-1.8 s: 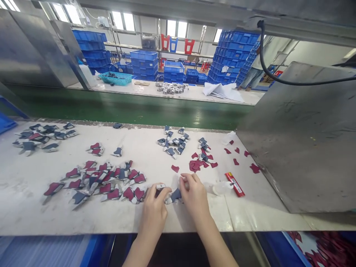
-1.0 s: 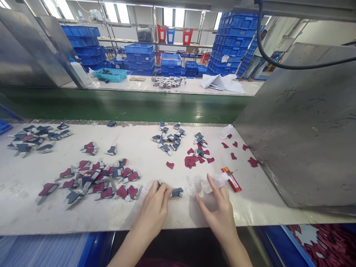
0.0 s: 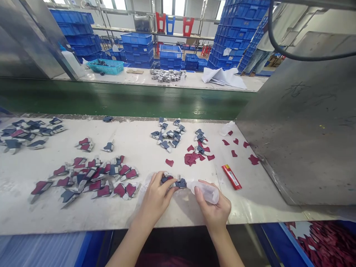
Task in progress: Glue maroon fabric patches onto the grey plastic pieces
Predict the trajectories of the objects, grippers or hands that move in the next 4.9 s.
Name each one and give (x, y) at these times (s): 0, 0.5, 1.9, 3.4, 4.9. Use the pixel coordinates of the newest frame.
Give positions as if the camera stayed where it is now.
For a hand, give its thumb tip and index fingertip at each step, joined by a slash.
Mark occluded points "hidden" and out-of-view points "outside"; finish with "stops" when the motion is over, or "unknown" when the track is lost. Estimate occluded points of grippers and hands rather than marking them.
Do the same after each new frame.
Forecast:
translucent glue bottle: (205, 192) (206, 191) (201, 198) (218, 174) (217, 176)
grey plastic piece with maroon patch: (166, 178) (166, 178) (165, 180) (154, 177) (149, 172)
maroon fabric patch: (170, 162) (170, 162) (170, 162) (170, 162) (185, 177)
left hand: (174, 185)/(178, 180) (174, 186)/(177, 180) (176, 187)/(177, 183) (159, 180)/(156, 172) (175, 187)/(178, 183)
right hand: (197, 187)/(199, 183) (198, 187)/(199, 182) (193, 193)/(195, 188) (213, 174)/(228, 177) (188, 176)/(186, 171)

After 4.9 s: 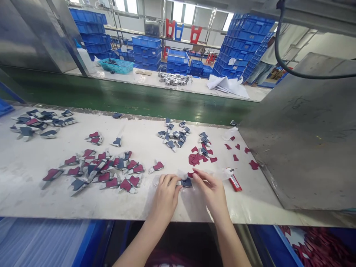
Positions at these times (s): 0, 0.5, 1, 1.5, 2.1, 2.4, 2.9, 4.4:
grey plastic piece: (185, 182) (186, 181) (186, 182) (190, 184) (193, 188) (194, 188) (188, 184) (180, 195)
maroon fabric patch: (190, 175) (185, 183) (189, 181) (191, 189) hidden hidden hidden (182, 191)
left hand: (180, 184)/(183, 181) (180, 187)/(182, 180) (184, 188)/(183, 181) (187, 190)/(185, 184) (190, 195)/(190, 188) (189, 196)/(189, 192) (182, 195)/(185, 189) (179, 194)/(182, 190)
right hand: (193, 174)/(191, 170) (191, 181)/(192, 182) (190, 184)/(191, 185) (195, 188)/(191, 175) (196, 191)/(193, 179) (196, 190)/(191, 180) (187, 186)/(185, 180) (179, 195)/(187, 183)

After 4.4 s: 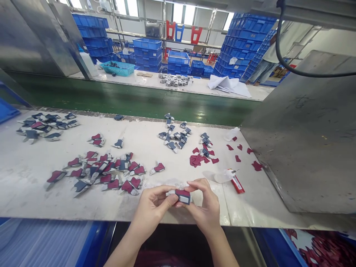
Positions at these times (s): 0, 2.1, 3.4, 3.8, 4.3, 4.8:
translucent glue bottle: (224, 177) hidden (202, 194) (202, 193) (207, 195) (201, 195)
grey plastic piece: (181, 197) (100, 150) stops
grey plastic piece: (169, 116) (188, 174) (177, 184) (178, 184) (176, 186) (175, 185)
left hand: (180, 196)/(183, 192) (187, 178)/(188, 172) (174, 189)/(176, 186) stops

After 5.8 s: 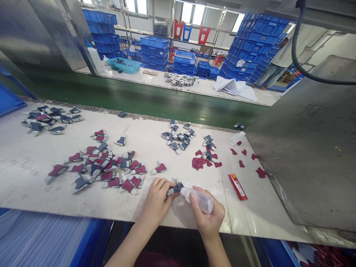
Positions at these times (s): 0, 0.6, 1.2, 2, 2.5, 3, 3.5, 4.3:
translucent glue bottle: (198, 199) (207, 199) (229, 180) stops
grey plastic piece: (176, 188) (177, 189) (177, 188) (166, 179) (172, 181) (174, 183) (174, 183) (175, 188)
maroon fabric patch: hidden hidden hidden (199, 163) (173, 185) (174, 187) (177, 182) (177, 193)
left hand: (176, 191)/(177, 189) (175, 191)/(176, 189) (176, 191)/(177, 188) (165, 183)/(165, 173) (170, 187)/(169, 175) (173, 192)/(171, 178) (175, 186)/(172, 179) (180, 195)/(178, 184)
right hand: (192, 194)/(193, 190) (202, 195)/(200, 193) (223, 182)/(239, 177) (201, 163)/(202, 160) (177, 185)/(177, 182) (179, 186)/(180, 185) (181, 191)/(175, 183) (184, 191)/(180, 186)

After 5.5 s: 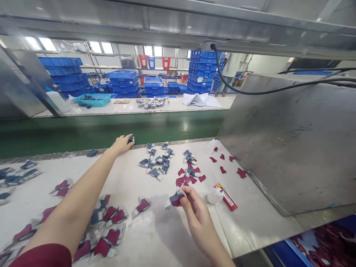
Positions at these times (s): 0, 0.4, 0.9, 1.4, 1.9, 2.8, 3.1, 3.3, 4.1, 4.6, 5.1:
translucent glue bottle: (215, 197) (215, 197) (215, 197) (215, 197) (215, 197) (223, 221) (206, 225) (197, 226) (196, 221) (202, 224) (195, 224)
grey plastic piece: (176, 198) (177, 197) (179, 209) (167, 217) (122, 215) outside stops
grey plastic piece: (131, 139) (135, 140) (142, 156) (152, 179) (168, 218) (170, 214) (167, 218) (168, 218) (169, 218) (167, 219) (166, 219)
maroon fabric patch: (178, 201) (179, 198) (182, 215) (167, 226) (126, 216) hidden hidden hidden hidden hidden hidden
left hand: (136, 140)/(135, 136) (138, 142)/(138, 141) (164, 211)/(176, 214) (170, 226)/(167, 207) (123, 225)/(117, 214) (169, 217)/(174, 209) (168, 220)/(169, 213) (165, 221)/(168, 216) stops
right hand: (181, 196)/(177, 193) (186, 194)/(180, 190) (192, 215)/(179, 212) (172, 223)/(170, 216) (180, 223)/(181, 207) (208, 216)/(216, 204) (196, 223)/(198, 214) (187, 224)/(188, 217) (188, 219)/(189, 211) (194, 221)/(193, 217) (185, 222)/(185, 216)

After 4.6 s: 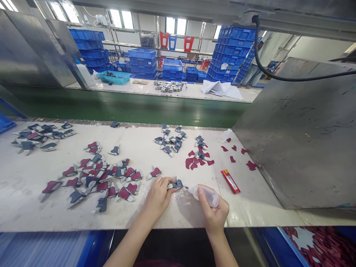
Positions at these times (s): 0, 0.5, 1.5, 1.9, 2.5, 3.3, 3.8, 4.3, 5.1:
translucent glue bottle: (205, 194) (199, 193) (200, 192) (211, 193) (217, 172) stops
grey plastic piece: (176, 184) (175, 184) (176, 185) (176, 185) (173, 181) (161, 189) (161, 190) (161, 181) (163, 182)
maroon fabric patch: hidden hidden hidden hidden hidden hidden hidden (178, 177) (166, 184)
left hand: (173, 187)/(175, 183) (172, 188)/(175, 184) (173, 188)/(175, 184) (173, 188)/(175, 184) (171, 185)/(173, 181) (161, 192)/(159, 186) (161, 193)/(159, 187) (162, 186)/(159, 177) (167, 191)/(163, 180)
right hand: (200, 190)/(199, 188) (191, 189)/(192, 186) (194, 188)/(192, 189) (205, 187)/(204, 186) (211, 174)/(233, 167) (193, 164)/(187, 166) (188, 170)/(182, 169) (180, 172)/(177, 173) (170, 180)/(171, 181)

